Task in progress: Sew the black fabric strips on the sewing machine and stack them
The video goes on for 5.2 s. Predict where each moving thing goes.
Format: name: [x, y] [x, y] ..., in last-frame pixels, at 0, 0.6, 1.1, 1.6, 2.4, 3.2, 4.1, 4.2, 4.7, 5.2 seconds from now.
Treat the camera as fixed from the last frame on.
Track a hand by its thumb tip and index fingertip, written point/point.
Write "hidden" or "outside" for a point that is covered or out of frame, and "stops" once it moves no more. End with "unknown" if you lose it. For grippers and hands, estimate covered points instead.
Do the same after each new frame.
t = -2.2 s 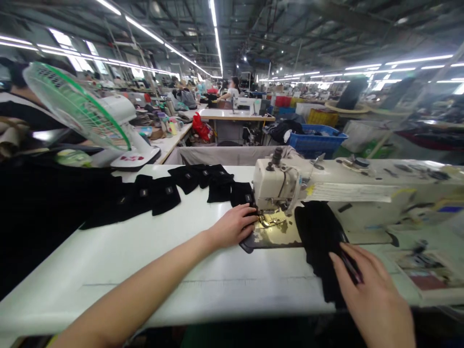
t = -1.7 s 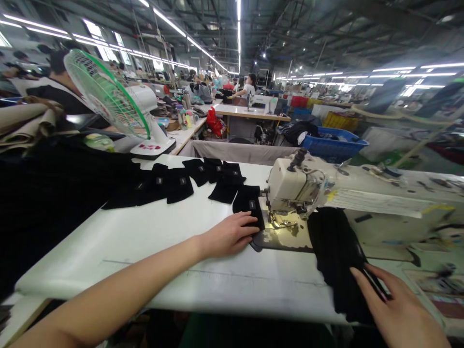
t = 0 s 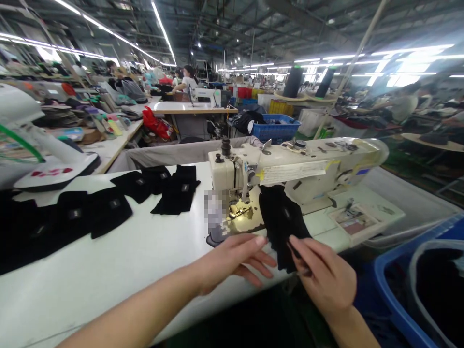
black fabric strip with label: [284, 224] [243, 261] [223, 262] [221, 260] [222, 255] [221, 243] [220, 233] [219, 230] [217, 219] [213, 209]
thread snips: [297, 255] [288, 288] [262, 293] [255, 306] [253, 298] [255, 309] [246, 280] [245, 276] [240, 261] [237, 248]
left hand: [265, 231]/[267, 245] [233, 221]/[232, 218] unknown
right hand: [301, 252]/[289, 241] [266, 283]/[262, 282] [242, 287]/[242, 291] [255, 289]/[236, 283] [252, 282]/[241, 280] [265, 294]/[243, 281] [256, 274]/[240, 272] [254, 270]/[240, 269] [246, 256]/[236, 252] [242, 245]/[233, 240]

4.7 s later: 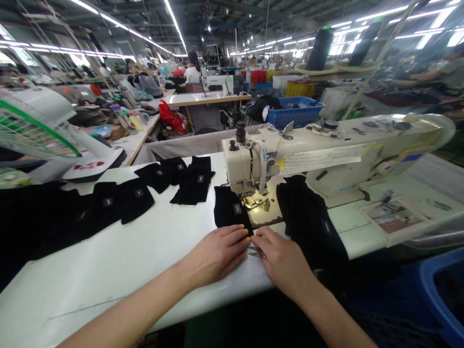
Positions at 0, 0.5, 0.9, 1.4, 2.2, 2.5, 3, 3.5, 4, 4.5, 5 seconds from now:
black fabric strip with label: [231, 210] [228, 200] [224, 194] [220, 185] [219, 184] [218, 184] [229, 210] [128, 255] stops
black fabric strip with label: [315, 223] [315, 223] [315, 223] [315, 223] [315, 223] [315, 223] [315, 223] [313, 219] [249, 262] [240, 260] [238, 253]
thread snips: [257, 252] [253, 240] [255, 248] [257, 250] [267, 255] [304, 250] [345, 266] [356, 284] [300, 281] [284, 290] [274, 296]
left hand: [246, 254]/[254, 243] [242, 239]/[248, 230] [240, 227]/[246, 220] [238, 214]/[243, 212] [236, 213]/[244, 208] [235, 211]/[242, 202] [230, 250]/[244, 236] [187, 285]/[208, 272] [239, 226]/[240, 217] [239, 212]/[237, 213] [240, 211]/[239, 214]
right hand: [263, 248]/[251, 243] [258, 237]/[249, 231] [262, 244]/[251, 237] [264, 247]/[252, 238] [281, 253]/[260, 241] [297, 242]/[290, 231] [337, 261]/[324, 250] [339, 261]/[323, 239] [275, 278]/[271, 272] [267, 280]/[264, 268] [279, 290]/[258, 284]

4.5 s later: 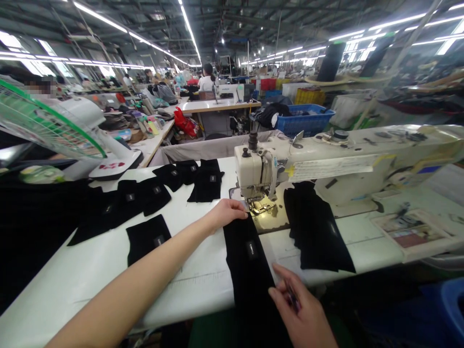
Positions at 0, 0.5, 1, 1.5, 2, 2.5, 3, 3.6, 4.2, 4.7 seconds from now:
black fabric strip with label: [248, 263] [247, 255] [247, 253] [248, 252] [248, 251] [247, 249] [246, 236] [245, 226] [242, 213] [239, 203]
thread snips: [291, 296] [281, 301] [279, 291] [278, 291] [277, 290] [272, 286] [277, 304] [269, 282] [263, 257] [257, 241]
left hand: [247, 216]/[246, 216] [249, 215]/[248, 218] [249, 214]/[249, 216] [248, 213]/[249, 215] [246, 214]/[250, 214] [245, 212]/[250, 211] [258, 297]/[269, 286] [253, 282]/[266, 272] [252, 261]/[261, 252] [249, 243]/[258, 237]
right hand: [274, 284]/[271, 272] [286, 296]/[265, 288] [285, 289]/[267, 285] [287, 289]/[268, 284] [286, 288]/[268, 283] [283, 285]/[266, 281] [289, 295]/[264, 276] [278, 278]/[260, 266] [272, 254]/[256, 246] [263, 238]/[253, 232]

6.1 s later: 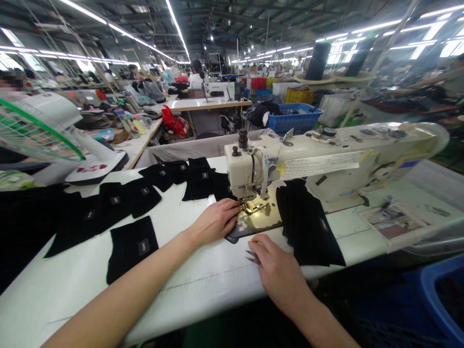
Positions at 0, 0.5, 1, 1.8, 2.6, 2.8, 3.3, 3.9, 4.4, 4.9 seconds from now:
black fabric strip with label: [223, 189] [221, 188] [212, 227] [116, 280] [185, 187] [191, 191] [189, 212] [170, 191] [177, 206] [199, 232]
thread snips: [254, 257] [283, 251] hidden hidden hidden hidden hidden hidden hidden hidden
left hand: [237, 217]/[246, 211] [236, 218]/[242, 206] [217, 264]/[231, 249] outside/[128, 309] [185, 205]/[190, 206] [193, 208]/[196, 205] [180, 238]/[184, 236] [139, 231]/[154, 223] [124, 239]/[144, 235] [181, 266]/[181, 263]
right hand: [261, 255]/[248, 249] [275, 247]/[276, 234] [282, 244]/[274, 232] [128, 232]/[134, 227] [180, 169]/[186, 163] [187, 176]/[193, 171] [196, 194]/[201, 190] [185, 181]/[191, 176] [198, 188]/[206, 187] [213, 210]/[220, 203]

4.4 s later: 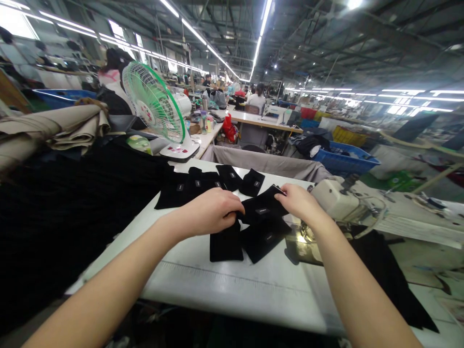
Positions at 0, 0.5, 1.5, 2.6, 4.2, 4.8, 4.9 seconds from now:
black fabric strip with label: [262, 206] [263, 234] [228, 229] [254, 191] [237, 179] [221, 180] [220, 185]
left hand: [234, 218]/[244, 220] [252, 258]/[250, 254] [217, 199]/[228, 205] [243, 202]/[238, 199] [241, 183]/[242, 191] [225, 190]/[220, 186] [224, 196]/[223, 196]
right hand: [275, 197]/[279, 199] [274, 220]/[280, 216] [229, 244]/[236, 257] [265, 175]/[269, 174] [221, 164]/[223, 161] [213, 157]/[212, 155] [206, 167]/[210, 164]

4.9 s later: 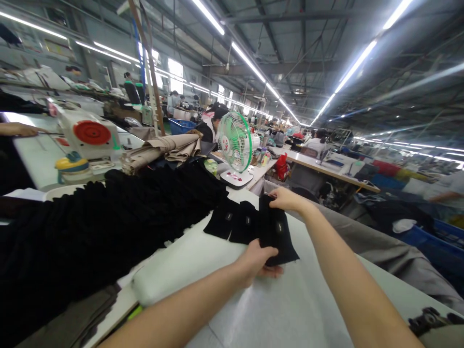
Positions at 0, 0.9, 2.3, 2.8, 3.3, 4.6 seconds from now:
black fabric strip with label: [276, 230] [252, 228] [235, 258] outside outside outside
left hand: [279, 248]/[276, 246] [249, 236]/[243, 225] [241, 263]/[244, 229] outside/[285, 323] outside/[306, 344] outside/[317, 347]

